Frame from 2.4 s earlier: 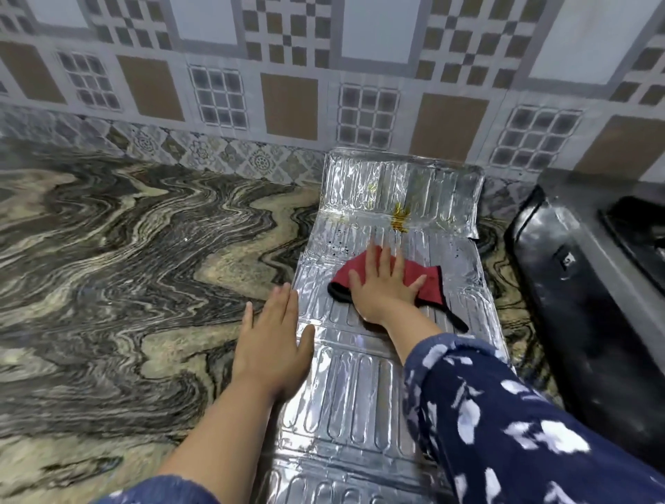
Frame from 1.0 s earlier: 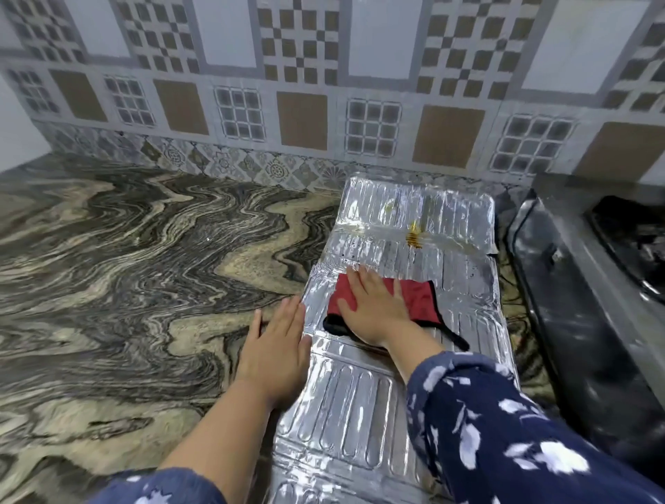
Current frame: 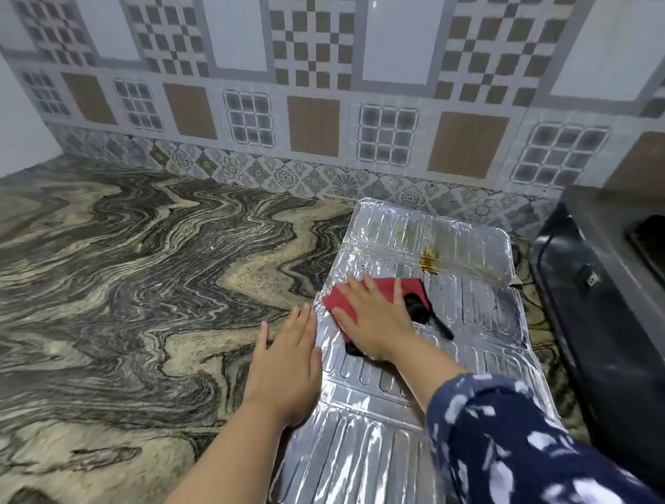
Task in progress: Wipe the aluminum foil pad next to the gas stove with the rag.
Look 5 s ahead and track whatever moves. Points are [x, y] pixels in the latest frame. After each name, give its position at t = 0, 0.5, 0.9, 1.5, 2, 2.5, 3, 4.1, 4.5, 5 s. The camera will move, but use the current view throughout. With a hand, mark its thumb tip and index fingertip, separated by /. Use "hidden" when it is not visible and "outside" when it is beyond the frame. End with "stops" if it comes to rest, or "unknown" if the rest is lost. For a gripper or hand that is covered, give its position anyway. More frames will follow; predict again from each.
red rag with black trim: [378, 304] [403, 286] [407, 301] [418, 272] [430, 317] [468, 300] [447, 311] [426, 246] [423, 275] [374, 236]
folding aluminum foil pad: [384, 410] [393, 418] [403, 408] [401, 393] [399, 407] [407, 403] [405, 406] [408, 345] [405, 362] [387, 355]
left hand: [316, 343]/[314, 301] [317, 347]/[315, 304] [337, 314]/[333, 277] [345, 310]/[337, 275] [344, 310]/[336, 276] [344, 312]/[336, 276] [346, 310]/[337, 276] [348, 307]/[340, 271] stops
right hand: [334, 305]/[336, 278] [358, 282]/[367, 257] [365, 315]/[354, 282] [371, 263]/[378, 243] [382, 303]/[394, 274] [439, 284]/[451, 262] [416, 295]/[449, 275] [409, 239]/[417, 221] [404, 273]/[403, 249] [354, 233]/[360, 215]

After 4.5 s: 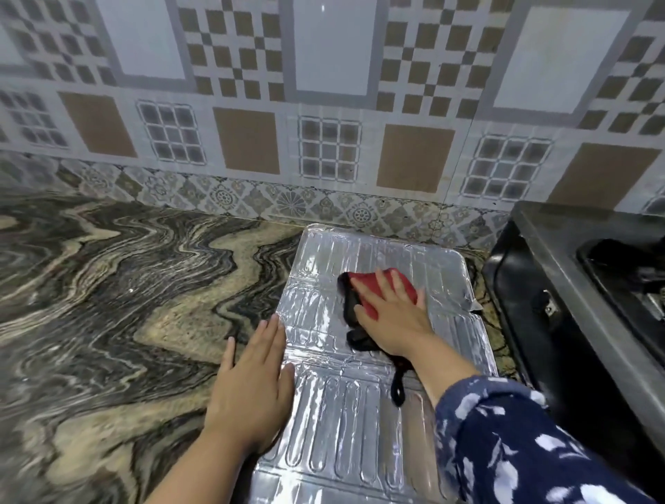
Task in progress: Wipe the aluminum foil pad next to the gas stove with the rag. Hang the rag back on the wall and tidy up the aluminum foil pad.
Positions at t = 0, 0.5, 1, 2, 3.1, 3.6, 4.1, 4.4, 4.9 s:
red rag with black trim: [378, 303] [319, 259] [327, 346] [374, 318] hidden hidden outside outside outside
folding aluminum foil pad: [359, 426] [349, 431] [364, 469] [362, 459] [379, 260] stops
left hand: [289, 361]/[282, 312] [291, 355]/[281, 310] [288, 356]/[277, 313] [289, 356]/[277, 314] [373, 264]/[412, 235] outside outside outside outside
right hand: [358, 303]/[355, 275] [303, 258]/[309, 237] [307, 345]/[296, 312] [345, 311]/[348, 283] [429, 263]/[421, 229] outside outside outside outside

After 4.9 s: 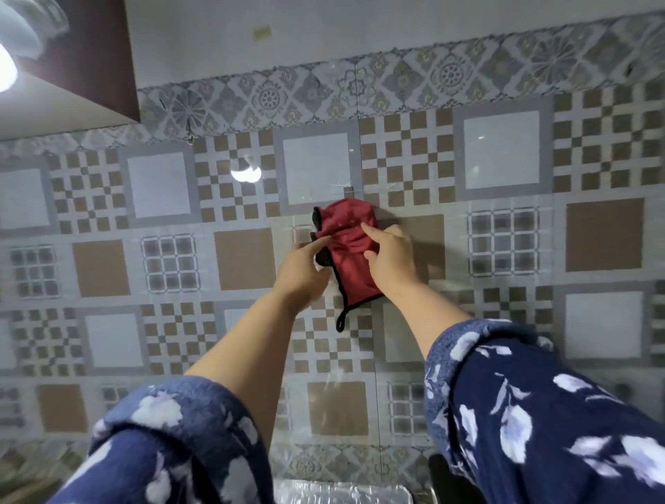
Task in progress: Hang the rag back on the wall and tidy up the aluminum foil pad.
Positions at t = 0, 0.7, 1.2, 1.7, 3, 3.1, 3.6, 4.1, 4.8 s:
folding aluminum foil pad: [341, 494] [341, 494] outside outside hidden outside outside outside [162, 390]
left hand: [323, 266]/[327, 230] outside unknown
right hand: [369, 249]/[364, 225] outside outside unknown

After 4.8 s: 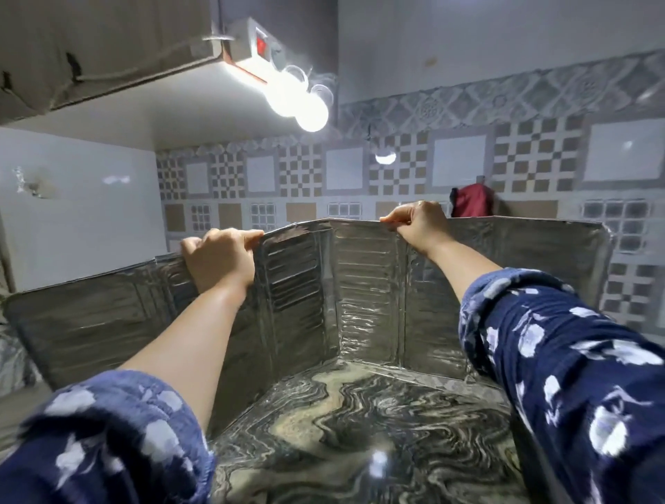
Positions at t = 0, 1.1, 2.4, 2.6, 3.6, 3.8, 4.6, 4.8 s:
folding aluminum foil pad: [336, 296] [553, 300] [581, 339] [590, 341] [594, 342] [574, 340] [585, 348] [587, 348]
left hand: [250, 234]/[254, 226] [470, 262]/[474, 255] [503, 285]/[509, 283] [508, 291]/[519, 291] [489, 290]/[501, 282] [483, 286]/[500, 281] [488, 301]/[501, 291] [500, 299]/[507, 289]
right hand: [394, 228]/[385, 220] [605, 245]/[596, 241] [596, 287]/[591, 288] [601, 296]/[595, 294] [540, 289]/[533, 289] [529, 283]/[521, 285] [543, 294]/[523, 288] [545, 292]/[523, 289]

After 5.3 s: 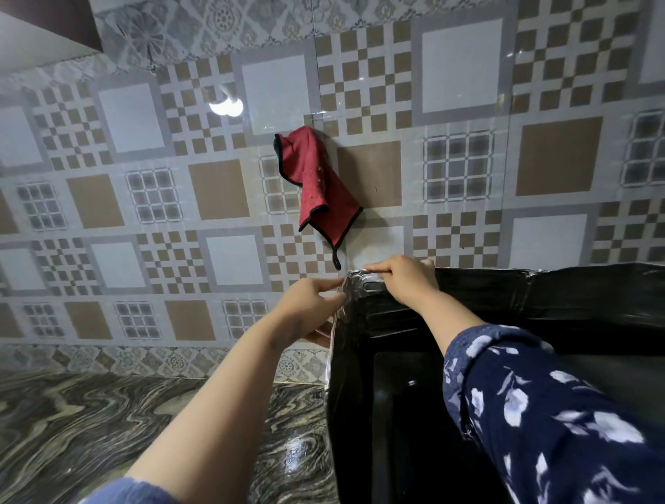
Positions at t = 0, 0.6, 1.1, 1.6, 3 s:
left hand: [349, 290]/[349, 275] [347, 286]/[347, 277] [346, 278]/[342, 276] [345, 285]/[333, 277] [351, 274]/[351, 265]
right hand: [381, 264]/[363, 267] [376, 265]/[365, 264] [384, 279]/[365, 256] [380, 275]/[364, 251] [385, 262]/[371, 250]

